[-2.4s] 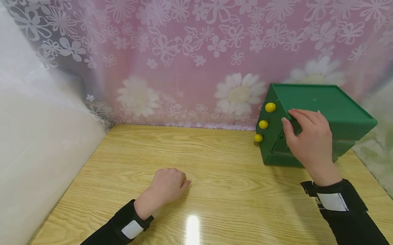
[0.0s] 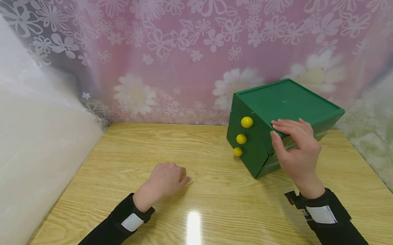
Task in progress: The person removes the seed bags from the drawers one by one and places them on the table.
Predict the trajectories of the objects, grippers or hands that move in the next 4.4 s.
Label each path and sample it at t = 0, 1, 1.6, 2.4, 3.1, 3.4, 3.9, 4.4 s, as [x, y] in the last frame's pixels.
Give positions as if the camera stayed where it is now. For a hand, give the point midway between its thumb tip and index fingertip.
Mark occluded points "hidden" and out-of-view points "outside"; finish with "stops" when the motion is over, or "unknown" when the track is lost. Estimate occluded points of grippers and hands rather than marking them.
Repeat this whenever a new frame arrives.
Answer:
green three-drawer cabinet: [279, 123] [256, 128] [245, 130] [240, 129] [229, 127] [227, 125] [224, 122] [225, 120]
green drawer with yellow knob: [251, 120] [238, 132] [232, 138] [229, 140] [225, 139] [226, 137] [226, 133] [225, 131]
left hand: [188, 180] [190, 175] [199, 133] [209, 127] [204, 129] [205, 130] [203, 129] [203, 126]
right hand: [276, 128] [267, 140] [264, 143] [262, 142] [258, 136] [258, 131] [257, 126] [256, 123]

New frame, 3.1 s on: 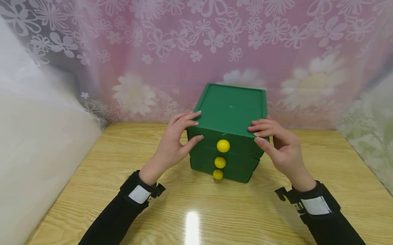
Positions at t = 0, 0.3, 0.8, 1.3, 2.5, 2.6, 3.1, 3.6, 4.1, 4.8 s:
green three-drawer cabinet: [228, 128] [226, 127] [224, 124] [224, 122] [221, 120] [222, 120] [221, 116] stops
green drawer with yellow knob: [225, 140] [225, 138] [225, 134] [225, 133] [223, 130] [223, 130] [222, 130] [222, 130] [223, 133] [224, 146]
left hand: [203, 130] [204, 131] [202, 130] [202, 127] [201, 123] [201, 123] [200, 122] [195, 116] stops
right hand: [258, 138] [258, 133] [256, 127] [256, 125] [253, 123] [252, 122] [246, 130] [221, 138] [222, 142] [222, 160]

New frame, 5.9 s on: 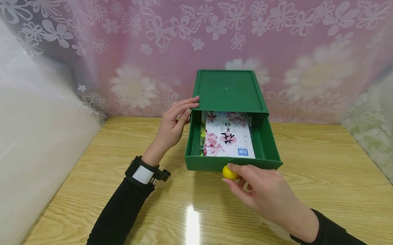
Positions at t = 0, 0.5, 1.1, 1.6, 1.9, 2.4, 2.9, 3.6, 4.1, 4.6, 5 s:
green drawer with yellow knob: [232, 154] [233, 150] [235, 147] stops
white seed bag with pink blossoms: [228, 133] [228, 133] [228, 133] [228, 133] [228, 133] [230, 129] [228, 129] [231, 124] [231, 130] [214, 133] [180, 124]
left hand: [197, 108] [197, 103] [198, 103] [202, 116] [209, 125] [208, 131] [208, 131] [211, 127] [208, 130] [194, 130] [162, 119]
right hand: [229, 179] [230, 180] [237, 177] [250, 136] [250, 132] [246, 134] [245, 134] [249, 128] [248, 135] [238, 146] [232, 159]

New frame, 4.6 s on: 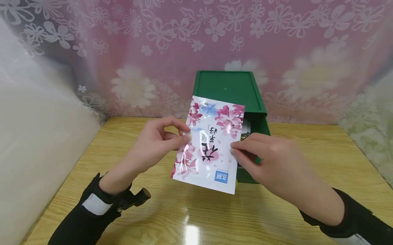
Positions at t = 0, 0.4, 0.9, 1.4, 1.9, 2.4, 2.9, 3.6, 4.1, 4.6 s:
white seed bag with pink blossoms: [210, 144] [176, 132] [157, 129] [170, 141] [177, 145] [179, 145] [179, 145] [175, 156] stops
left hand: [192, 136] [160, 124] [146, 123] [160, 136] [167, 141] [173, 143] [178, 146] [177, 132] [180, 125] [210, 138]
right hand: [236, 154] [229, 169] [230, 173] [229, 172] [229, 172] [229, 173] [229, 174] [232, 167] [239, 153] [242, 146]

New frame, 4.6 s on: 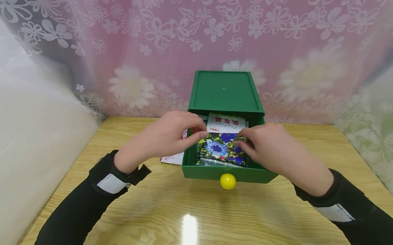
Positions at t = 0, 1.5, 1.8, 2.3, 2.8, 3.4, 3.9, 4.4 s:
blue cornflower seed bag: [224, 137] [227, 136] [225, 134] [224, 134] [224, 135] [215, 147] [189, 143] [157, 128]
purple lavender seed bag: [214, 163] [217, 160] [218, 159] [226, 142] stops
left hand: [208, 137] [215, 133] [214, 131] [216, 130] [212, 130] [199, 143] [172, 136] [143, 123]
right hand: [241, 145] [240, 149] [237, 146] [240, 138] [243, 140] [237, 160] [227, 170] [227, 170]

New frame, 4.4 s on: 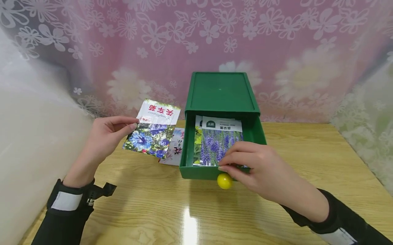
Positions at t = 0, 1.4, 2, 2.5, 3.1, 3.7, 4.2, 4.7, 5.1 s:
blue cornflower seed bag: [153, 129] [149, 146] [150, 147] [145, 137] stops
left hand: [141, 124] [142, 143] [147, 139] [165, 128] [198, 132] [208, 140] [209, 138] [211, 132] [210, 127]
right hand: [223, 169] [225, 170] [225, 170] [233, 154] [237, 139] [239, 145] [236, 140] [236, 136] [237, 131]

